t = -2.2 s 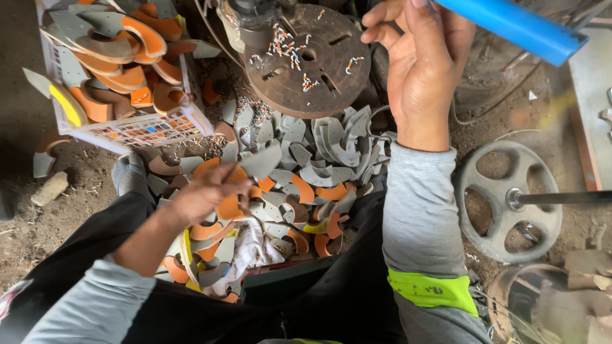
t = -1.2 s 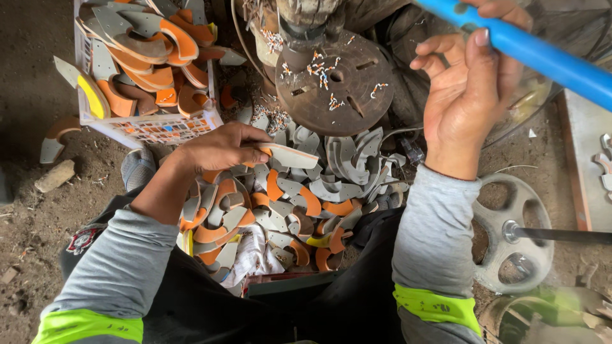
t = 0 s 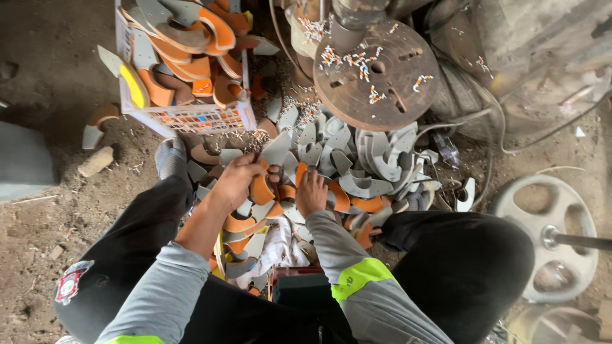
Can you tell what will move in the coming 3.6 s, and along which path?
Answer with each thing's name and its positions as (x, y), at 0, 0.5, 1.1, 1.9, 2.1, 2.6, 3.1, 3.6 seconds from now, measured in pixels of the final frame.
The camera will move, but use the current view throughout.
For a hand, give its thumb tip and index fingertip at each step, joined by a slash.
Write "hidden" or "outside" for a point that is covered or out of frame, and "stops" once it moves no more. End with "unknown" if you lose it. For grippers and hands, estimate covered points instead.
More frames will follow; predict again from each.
curved gray and orange piece: (264, 169) (265, 156) (277, 171) stops
curved gray and orange piece: (301, 176) (300, 172) (285, 177) stops
left hand: (263, 169)/(268, 163) (249, 131)/(269, 139) (264, 133)/(286, 137) stops
right hand: (295, 191)/(308, 171) (301, 177)/(302, 178) (293, 215)/(296, 185) stops

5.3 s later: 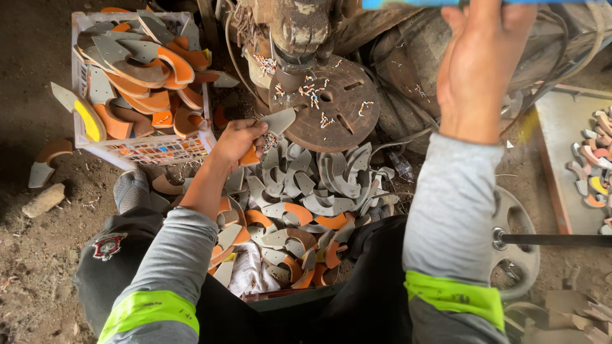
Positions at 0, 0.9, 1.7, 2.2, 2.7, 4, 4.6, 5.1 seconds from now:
blue drill press lever handle: (459, 2) (487, 70) (486, 71) (483, 72) (467, 87) (519, 33) (500, 54) (489, 71)
curved gray and orange piece: (264, 129) (263, 128) (262, 128) (262, 128) (263, 127) (271, 124) (277, 120) (277, 119)
left hand: (266, 126)/(268, 132) (266, 125)/(267, 132) (265, 125)/(267, 132) (265, 125)/(266, 131) (268, 125)/(267, 133) (269, 121)/(270, 128) (279, 116)/(280, 124) (281, 115)/(281, 125)
right hand: outside (475, 38)/(455, 52) (477, 38)/(457, 55) (475, 42)/(454, 61) (466, 59)/(446, 76) (488, 14)/(472, 9) (486, 33)/(465, 33) (477, 46)/(458, 54)

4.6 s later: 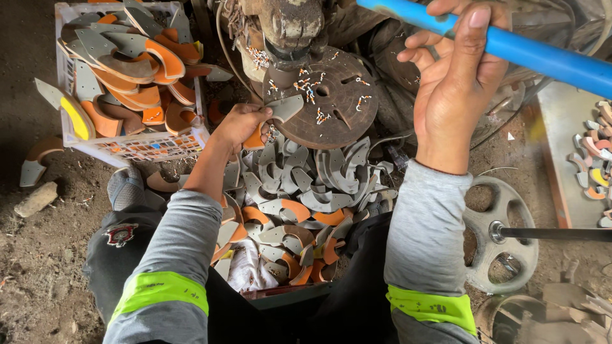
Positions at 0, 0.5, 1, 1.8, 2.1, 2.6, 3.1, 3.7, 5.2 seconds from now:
blue drill press lever handle: (497, 42) (486, 61) (477, 67) (415, 92) (371, 95) (423, 68) (511, 24) (498, 40) (424, 95)
right hand: (483, 20)/(461, 20) (474, 34)/(453, 43) (470, 41)/(451, 51) (440, 91)/(419, 98) (393, 117)/(383, 112) outside (482, 19)/(477, 10) (479, 27)/(462, 26) (436, 92)/(423, 94)

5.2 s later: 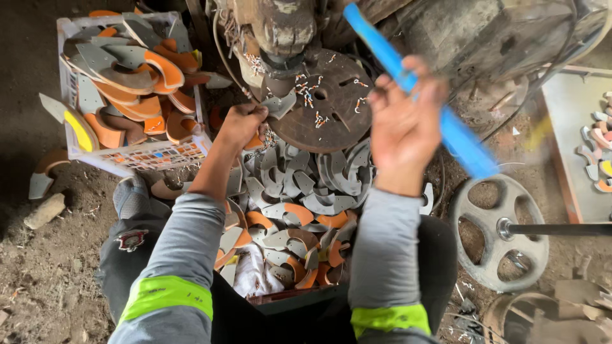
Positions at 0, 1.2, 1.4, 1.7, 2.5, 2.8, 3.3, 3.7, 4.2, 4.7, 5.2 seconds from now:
blue drill press lever handle: (421, 92) (442, 74) (443, 77) (455, 79) (468, 85) (490, 102) (480, 102) (471, 88) (533, 46) (552, 24) (531, 30)
curved gray and orange piece: (265, 112) (231, 177) (196, 150) (233, 178) (123, 52) hidden hidden hidden hidden hidden hidden
curved gray and orange piece: hidden hidden hidden hidden hidden hidden (274, 209) (273, 156) (255, 121) stops
left hand: (266, 106)/(270, 113) (220, 180)/(220, 173) (192, 160)/(190, 161) (224, 183)/(225, 175) (160, 151)/(156, 137) (237, 238)/(225, 218) (271, 205)/(275, 197) (269, 155)/(273, 158) (255, 117)/(255, 124) stops
right hand: (433, 88)/(420, 91) (426, 64)/(424, 59) (427, 67)/(426, 60) (426, 64)/(427, 59) (430, 60)/(437, 53) (433, 64)/(424, 62) (431, 70)/(434, 59) (428, 61)/(435, 49) (451, 28)/(453, 18) (461, 9)/(459, 14) (463, 19)/(453, 18)

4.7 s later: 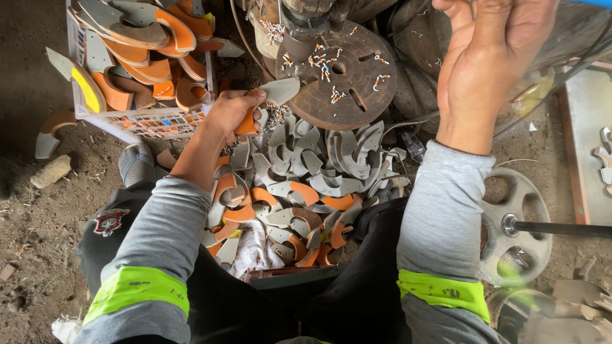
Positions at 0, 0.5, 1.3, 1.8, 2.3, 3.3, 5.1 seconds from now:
blue drill press lever handle: (593, 2) (569, 8) (446, 75) (404, 69) (602, 2) (550, 20) hidden
curved gray and orange piece: (263, 97) (263, 96) (264, 98) (265, 93) (278, 91) (281, 92) (278, 83)
left hand: (265, 92)/(265, 101) (264, 92)/(264, 103) (266, 95)/(266, 100) (265, 94)/(264, 99) (276, 88)/(279, 94) (281, 87)/(284, 94) (277, 81)/(280, 84)
right hand: outside outside (457, 58)/(442, 67) (421, 80)/(413, 72) outside (498, 3)/outside outside

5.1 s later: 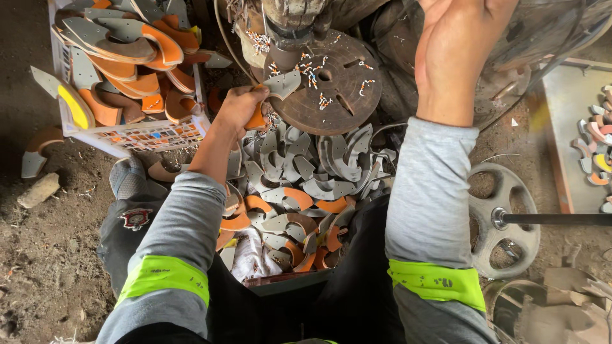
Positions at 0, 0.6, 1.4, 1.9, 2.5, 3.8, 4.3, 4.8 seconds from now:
blue drill press lever handle: hidden (542, 19) (378, 78) (411, 61) (474, 30) hidden hidden hidden
curved gray and orange piece: (267, 93) (269, 92) (270, 93) (278, 133) (79, 95) hidden hidden hidden
left hand: (266, 91)/(270, 94) (269, 88)/(271, 96) (271, 92)/(273, 96) (278, 129)/(279, 138) (75, 102)/(82, 100) (253, 242)/(250, 239) (237, 261)/(224, 257) (283, 207)/(281, 191)
right hand: outside (468, 6)/(461, 1) (401, 90)/(389, 88) unknown

